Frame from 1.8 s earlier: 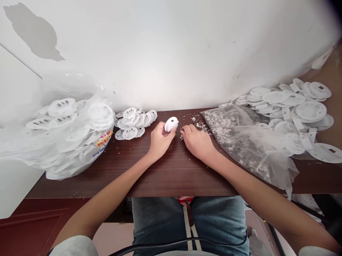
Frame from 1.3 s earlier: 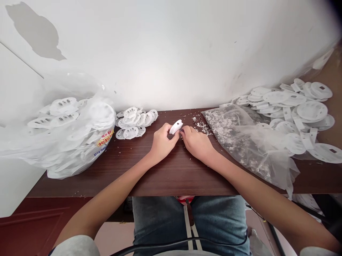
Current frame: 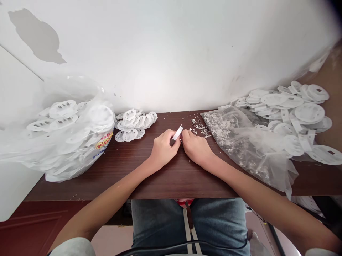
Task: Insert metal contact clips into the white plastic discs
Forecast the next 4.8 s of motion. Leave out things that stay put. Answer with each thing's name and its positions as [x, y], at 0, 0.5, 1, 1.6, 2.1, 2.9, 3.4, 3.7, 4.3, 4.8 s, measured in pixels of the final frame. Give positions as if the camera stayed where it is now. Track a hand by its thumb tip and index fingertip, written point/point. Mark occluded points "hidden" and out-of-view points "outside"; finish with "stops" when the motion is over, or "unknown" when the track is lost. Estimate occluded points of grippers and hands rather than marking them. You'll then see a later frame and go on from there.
white plastic disc: [177, 134] [171, 127] [178, 132] [176, 132] [177, 133] [129, 110] [133, 111] [132, 111] [128, 112] [128, 112]
small purple-handled screwdriver: hidden [193, 127] [198, 146] hidden hidden [197, 143] [198, 145] [191, 142] [181, 136] [192, 129]
left hand: [177, 138]/[177, 139] [178, 131]/[173, 127] [173, 135]/[177, 136] [182, 141]/[174, 121] [182, 142]/[175, 122] [135, 108]/[128, 105] [137, 110]/[132, 106] [146, 107]/[136, 101] [272, 106]/[275, 92] [275, 87]/[272, 87]
right hand: [184, 138]/[184, 139] [189, 127]/[189, 129] [182, 127]/[187, 135] [182, 133]/[188, 134] [181, 134]/[187, 134] [184, 130]/[185, 130] [184, 129]/[185, 131] [181, 131]/[181, 134] [179, 137]/[182, 137] [190, 129]/[189, 131]

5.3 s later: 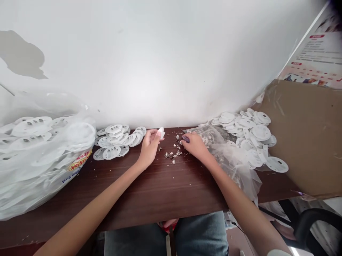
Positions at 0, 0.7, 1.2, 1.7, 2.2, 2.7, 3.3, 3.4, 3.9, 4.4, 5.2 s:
white plastic disc: [161, 133] [167, 147] [169, 149] [169, 150] [169, 149] [169, 149] [170, 150] stops
small purple-handled screwdriver: [186, 140] [185, 141] [184, 141] [181, 144] [183, 148] [182, 147] [181, 149] [181, 149] [181, 148] [180, 149] [181, 154]
left hand: [160, 132]/[159, 133] [167, 156]/[164, 136] [170, 158]/[163, 136] [170, 159]/[164, 138] [170, 158]/[166, 139] [171, 158]/[166, 140] [170, 159]/[166, 140] [171, 159]/[166, 140] [171, 159]/[171, 142] [171, 159]/[172, 144] [171, 160]/[169, 142]
right hand: [183, 140]/[183, 141] [181, 143]/[181, 142] [172, 141]/[172, 140] [169, 144]/[173, 146] [171, 143]/[174, 143] [171, 143]/[172, 143] [170, 145]/[172, 144] [171, 145]/[172, 144] [171, 146]/[173, 146] stops

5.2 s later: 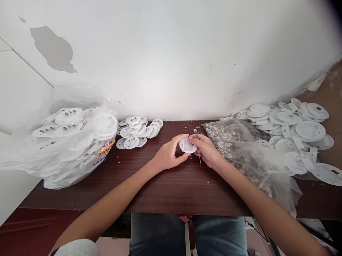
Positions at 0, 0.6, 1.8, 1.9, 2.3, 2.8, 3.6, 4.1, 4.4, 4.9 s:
white plastic disc: [188, 145] [186, 148] [188, 160] [187, 159] [187, 161] [187, 162] [187, 160] stops
small purple-handled screwdriver: [199, 148] [198, 149] [213, 143] [213, 144] [209, 148] [207, 149] [210, 147] [208, 148] [208, 149] [210, 147]
left hand: [188, 154]/[187, 134] [190, 155]/[189, 137] [194, 177]/[185, 156] [195, 174]/[184, 156] [193, 172]/[189, 156] [194, 174]/[187, 159] [192, 171]/[185, 158] [191, 171]/[184, 157] stops
right hand: [187, 138]/[190, 140] [189, 137]/[190, 141] [220, 126]/[218, 147] [221, 125]/[218, 148] [216, 134]/[213, 155] [212, 134]/[212, 155] [217, 131]/[214, 153] [215, 134]/[214, 154] stops

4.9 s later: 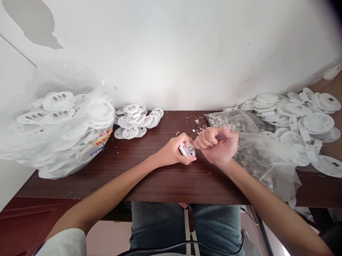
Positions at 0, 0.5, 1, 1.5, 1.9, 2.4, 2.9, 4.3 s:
small purple-handled screwdriver: [215, 137] [214, 137] [211, 133] [211, 134] stops
left hand: [193, 160]/[184, 147] [194, 158]/[184, 145] [199, 162]/[195, 147] [197, 158]/[195, 146] [196, 157]/[193, 140] [196, 156]/[190, 149] [195, 157]/[192, 147] [195, 158]/[196, 146]
right hand: [224, 125]/[219, 145] [222, 123]/[216, 142] [216, 120]/[215, 138] [214, 121]/[213, 138] [212, 123]/[211, 140] [210, 124]/[210, 141] [211, 126]/[211, 142] [214, 125]/[212, 141]

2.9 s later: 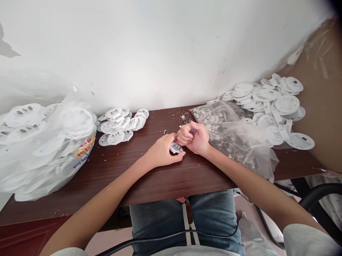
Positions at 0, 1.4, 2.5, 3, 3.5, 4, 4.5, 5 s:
white plastic disc: [176, 147] [176, 147] [169, 136] [162, 130] [171, 136] [173, 136] [183, 146] [178, 150]
small purple-handled screwdriver: [190, 133] [193, 131] [194, 123] [184, 127] [189, 130] [194, 115] [197, 120] [192, 127]
left hand: [183, 153]/[179, 144] [183, 154]/[183, 143] [176, 142]/[170, 122] [173, 138]/[158, 121] [164, 132]/[162, 117] [173, 133]/[174, 126] [176, 138]/[189, 141] [172, 140]/[185, 145]
right hand: [191, 121]/[195, 137] [195, 120]/[196, 135] [194, 113]/[196, 129] [173, 128]/[176, 132] [176, 130]/[186, 141] [200, 102]/[192, 105] [208, 101]/[199, 123] [202, 108]/[195, 133]

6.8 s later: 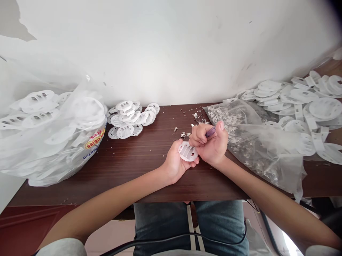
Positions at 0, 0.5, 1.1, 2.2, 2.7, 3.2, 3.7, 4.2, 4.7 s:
right hand: [223, 114]/[209, 142] [215, 122]/[206, 146] [218, 119]/[207, 145] [231, 112]/[213, 136] [228, 113]/[213, 136] [229, 113]/[214, 137] [231, 114]/[216, 138] [230, 114]/[215, 139] [226, 118]/[211, 141]

